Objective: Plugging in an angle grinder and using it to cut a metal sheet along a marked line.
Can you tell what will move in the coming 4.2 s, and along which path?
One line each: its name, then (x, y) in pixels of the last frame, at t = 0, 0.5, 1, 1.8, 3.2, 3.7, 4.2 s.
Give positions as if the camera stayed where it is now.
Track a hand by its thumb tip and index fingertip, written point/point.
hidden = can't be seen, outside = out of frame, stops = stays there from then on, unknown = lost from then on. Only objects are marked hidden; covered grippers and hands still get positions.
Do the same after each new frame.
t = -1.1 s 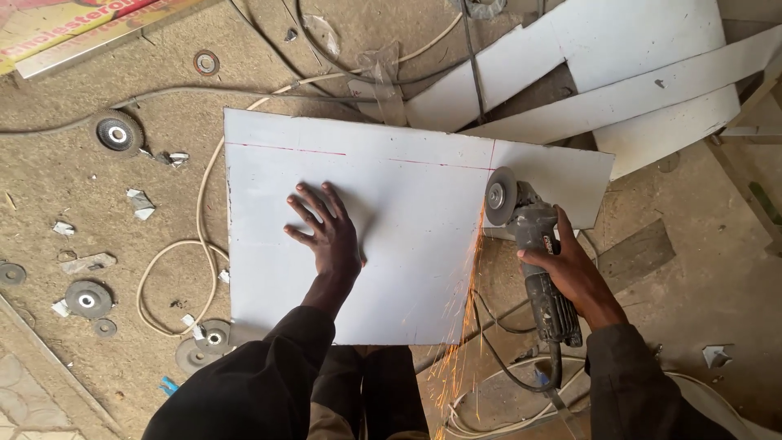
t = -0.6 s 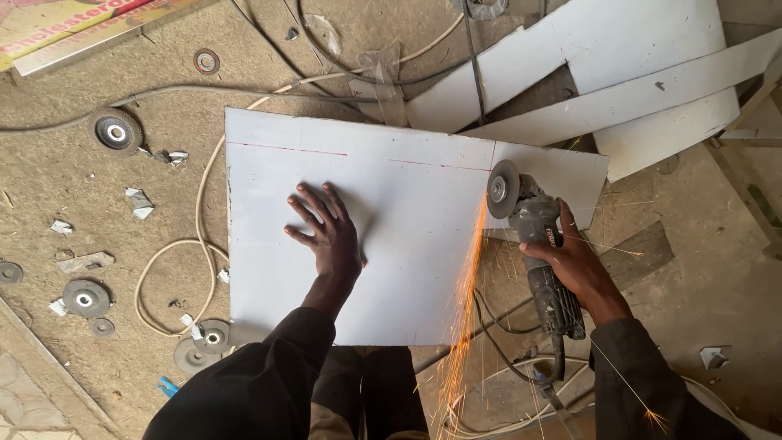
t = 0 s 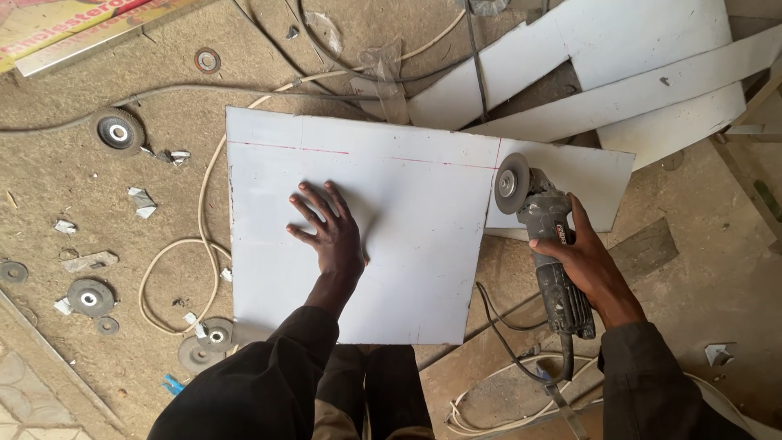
angle grinder: (551, 241) (541, 263) (543, 251) (543, 244) (548, 223) (549, 212) (548, 198)
right hand: (524, 238)/(570, 188) (516, 266)/(561, 213) (517, 250)/(561, 203) (518, 244)/(563, 195) (520, 226)/(566, 174) (522, 216)/(568, 164) (519, 201)/(568, 153)

